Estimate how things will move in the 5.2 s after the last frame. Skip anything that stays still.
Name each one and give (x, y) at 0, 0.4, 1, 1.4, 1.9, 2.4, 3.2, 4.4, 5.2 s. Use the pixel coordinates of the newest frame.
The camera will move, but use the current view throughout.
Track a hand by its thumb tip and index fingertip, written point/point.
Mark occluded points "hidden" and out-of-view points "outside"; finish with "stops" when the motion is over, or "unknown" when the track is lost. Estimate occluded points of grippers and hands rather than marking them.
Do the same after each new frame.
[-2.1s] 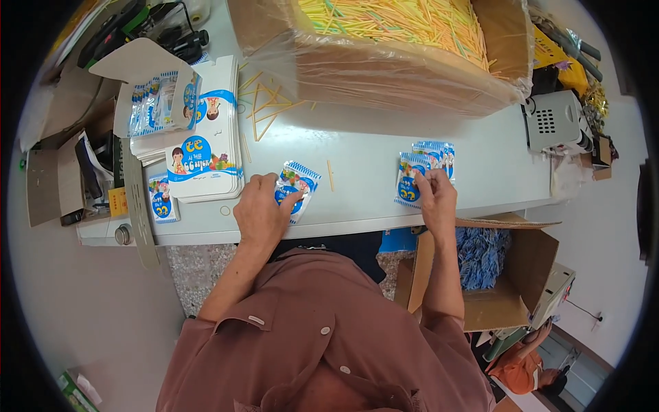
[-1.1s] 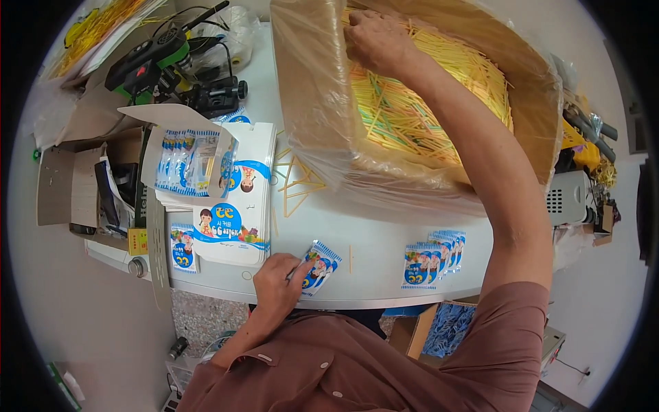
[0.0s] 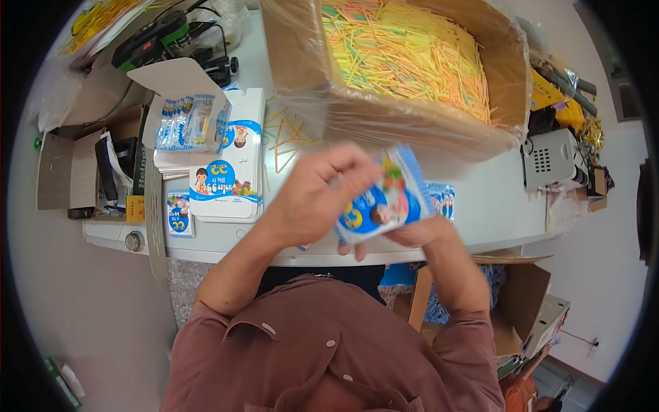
blue and white candy packet: (383, 196) (293, 178) (308, 214) (293, 210) (329, 232) (332, 241) (330, 240) (327, 225) (400, 217)
bunch of yellow candy straws: hidden (373, 195) (363, 193) (381, 187) (378, 189) (360, 200) (362, 204) (331, 222) hidden
left hand: (361, 169)/(366, 176) (274, 170)/(286, 169) (299, 212)/(293, 202) (287, 203)/(291, 201) (320, 224)/(325, 228) (331, 230)/(336, 233) (328, 228)/(334, 232) (328, 233)/(326, 214) (305, 216)/(296, 209)
right hand: (368, 204)/(348, 208) (356, 198)/(348, 194) (355, 191)/(349, 186) (385, 177)/(375, 173) (388, 176)/(377, 171) (369, 189)/(356, 187) (368, 195)/(357, 191) (348, 229)/(350, 222) (435, 184)/(445, 174)

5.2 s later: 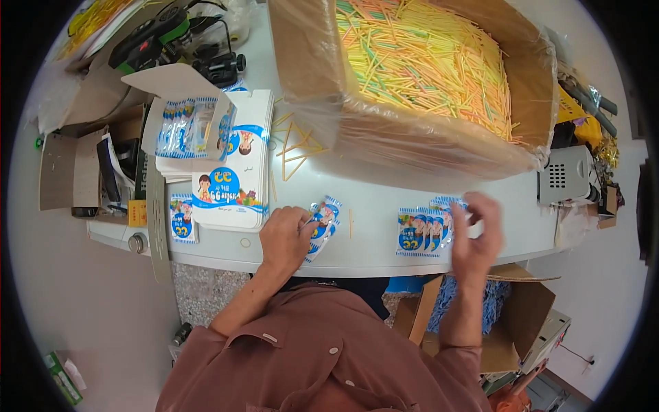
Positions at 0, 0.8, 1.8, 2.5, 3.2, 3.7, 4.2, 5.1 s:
blue and white candy packet: (322, 218) (315, 199) (377, 238) (308, 190) (341, 233) (349, 242) (336, 239) (407, 228)
bunch of green and orange candy straws: hidden hidden (339, 270) (376, 209) (400, 199) (376, 209) (346, 219) hidden
left hand: (313, 224)/(304, 216) (295, 222)/(294, 213) (361, 233)/(351, 252) (294, 185)/(307, 183) (331, 225)/(335, 231) (340, 234)/(343, 241) (340, 235)/(341, 224) (318, 223)/(302, 206)
right hand: (451, 205)/(463, 195) (353, 0)/outside (345, 268)/(332, 270) (370, 202)/(366, 197) (417, 187)/(403, 184) (388, 196)/(373, 194) (344, 234)/(340, 205) (420, 223)/(423, 228)

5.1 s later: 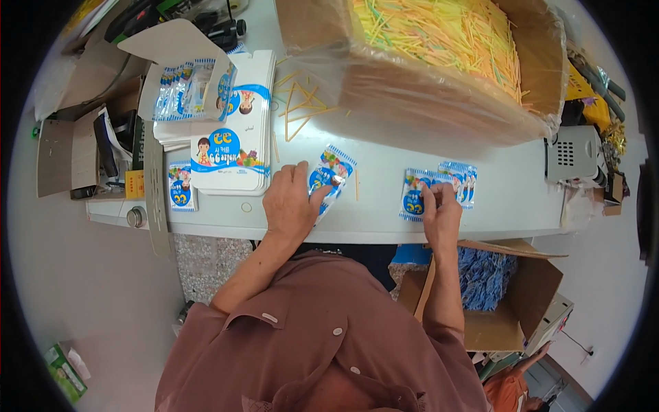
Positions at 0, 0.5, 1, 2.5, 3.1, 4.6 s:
blue and white candy packet: (331, 174) (337, 153) (305, 108) (303, 144) (315, 170) (346, 201)
bunch of green and orange candy straws: hidden hidden hidden (375, 167) (398, 163) (368, 170)
left hand: (322, 189)/(306, 170) (313, 181)/(310, 178) (303, 176)/(304, 167) (295, 148)/(302, 137) (315, 164)/(323, 163) (339, 193)/(342, 199)
right hand: (428, 190)/(431, 196) outside outside (365, 162)/(363, 157) (406, 147)/(396, 146) (382, 152)/(368, 153)

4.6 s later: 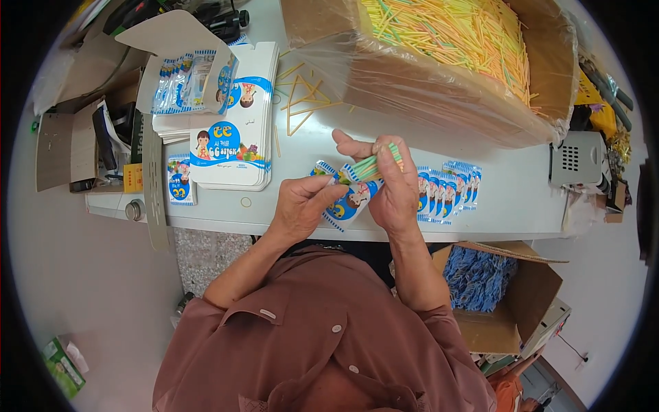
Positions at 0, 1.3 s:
blue and white candy packet: (349, 201) (329, 180)
bunch of green and orange candy straws: (373, 166) (330, 171)
left hand: (342, 188)/(344, 194) (340, 179)/(341, 165)
right hand: (387, 147)/(373, 148) (355, 177)/(359, 169)

